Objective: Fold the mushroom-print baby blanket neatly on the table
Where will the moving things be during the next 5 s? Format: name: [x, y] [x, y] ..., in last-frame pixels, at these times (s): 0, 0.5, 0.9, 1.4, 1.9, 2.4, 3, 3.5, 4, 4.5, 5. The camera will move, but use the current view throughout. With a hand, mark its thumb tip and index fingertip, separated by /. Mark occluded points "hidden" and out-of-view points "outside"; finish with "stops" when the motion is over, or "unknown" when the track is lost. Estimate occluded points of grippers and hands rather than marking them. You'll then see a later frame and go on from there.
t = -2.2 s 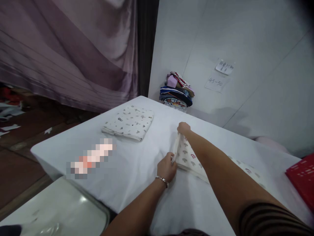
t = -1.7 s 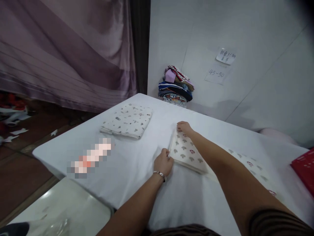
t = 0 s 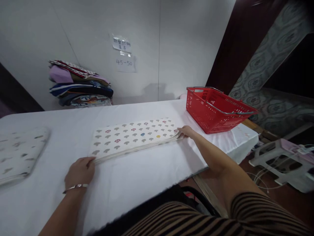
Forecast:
left hand: [90, 161]/[94, 159] [95, 164]/[96, 159] [94, 165]/[97, 159] [108, 160]/[109, 155] [120, 155]/[122, 153] [119, 155]/[121, 152] [118, 156]/[120, 152] [118, 155]/[121, 151] [131, 152]/[133, 149] [138, 146]/[139, 148] [139, 150]/[139, 148]
right hand: [177, 129]/[179, 132] [177, 128]/[180, 125] [178, 132]/[179, 129] [176, 133]/[175, 128] [168, 143]/[165, 141] [185, 131]/[184, 133] [182, 135]/[182, 135] [176, 130]/[175, 130] [168, 142]/[166, 141] [164, 140]/[162, 142] [165, 144]/[163, 142]

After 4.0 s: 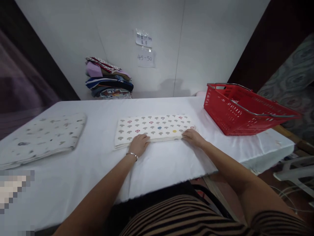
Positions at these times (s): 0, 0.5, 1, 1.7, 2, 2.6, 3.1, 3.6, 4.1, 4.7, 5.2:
left hand: [149, 142]/[150, 139] [155, 138]/[155, 139] [155, 141]/[156, 139] [154, 140]/[155, 140] [153, 140]/[156, 140] [154, 141]/[157, 140] [153, 141]/[156, 140] [161, 141]/[161, 140] [164, 137]/[165, 139] stops
right hand: [183, 137]/[181, 136] [179, 135]/[178, 137] [180, 139]/[178, 137] [186, 137]/[182, 135] [187, 138]/[182, 136] [194, 138]/[189, 135] [194, 137]/[190, 135] [191, 136]/[188, 135] stops

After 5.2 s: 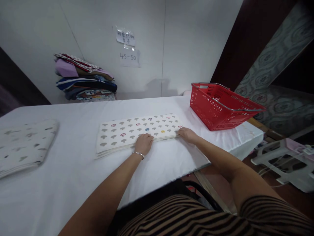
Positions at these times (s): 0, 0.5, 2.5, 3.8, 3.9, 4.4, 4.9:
white mushroom-print baby blanket: [144, 130] [144, 131] [143, 130] [146, 132] [146, 133] [147, 134] [149, 134]
left hand: [152, 140]/[153, 140] [152, 141]/[153, 140] [150, 142]/[154, 139] [141, 147]/[146, 144] [143, 149]/[147, 146] [137, 153]/[143, 148] [136, 156]/[142, 150]
right hand: [179, 134]/[178, 136] [179, 136]/[178, 136] [179, 130]/[179, 131] [186, 132]/[182, 130] [186, 134]/[182, 132] [184, 135]/[178, 130] [166, 145]/[163, 137]

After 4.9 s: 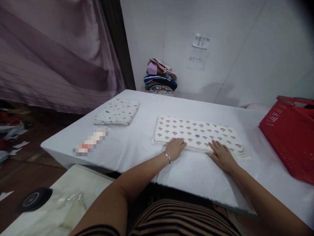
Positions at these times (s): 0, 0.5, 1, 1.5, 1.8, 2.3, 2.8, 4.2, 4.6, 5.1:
left hand: [179, 148]/[185, 146] [151, 144]/[152, 143] [155, 142]/[156, 145] [155, 140]/[155, 143] [154, 141]/[156, 143] [154, 141]/[152, 144] [156, 143]/[152, 143] [153, 144]/[152, 139] stops
right hand: [209, 154]/[208, 144] [184, 148]/[180, 145] [158, 142]/[157, 142] [159, 137]/[157, 140] [156, 143]/[155, 141] [158, 136]/[159, 137] [156, 141]/[155, 141] [156, 127]/[158, 121] [164, 131]/[164, 124] [175, 134]/[173, 128]

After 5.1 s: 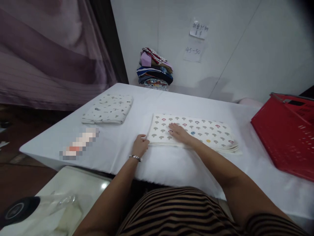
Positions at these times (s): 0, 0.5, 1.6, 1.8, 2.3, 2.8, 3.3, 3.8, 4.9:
white mushroom-print baby blanket: [192, 132] [190, 132] [187, 130] stops
left hand: [148, 142]/[146, 136] [148, 140]/[146, 136] [166, 131]/[163, 126] [169, 123]/[165, 117] [166, 123]/[161, 117] [177, 122]/[173, 115] [177, 122]/[173, 117] [167, 123]/[163, 116] unknown
right hand: [171, 133]/[169, 127] [197, 137]/[197, 130] [215, 135]/[219, 129] [207, 125]/[210, 120] [198, 123]/[201, 117] [192, 125]/[194, 119] [177, 122]/[178, 116] [177, 123]/[178, 117] [226, 138]/[232, 136]

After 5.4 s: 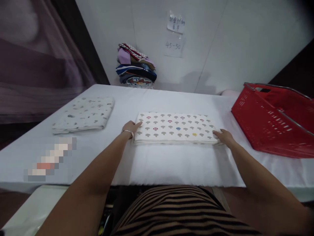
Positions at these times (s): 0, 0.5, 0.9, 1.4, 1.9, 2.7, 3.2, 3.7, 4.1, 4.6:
left hand: [142, 123]/[135, 126] [139, 132]/[133, 129] [130, 135]/[128, 138] [133, 138]/[131, 141] [135, 138]/[132, 143] [132, 137]/[129, 140] [133, 132]/[129, 136] [133, 133]/[129, 135] [137, 131]/[132, 131] [164, 139]/[164, 138]

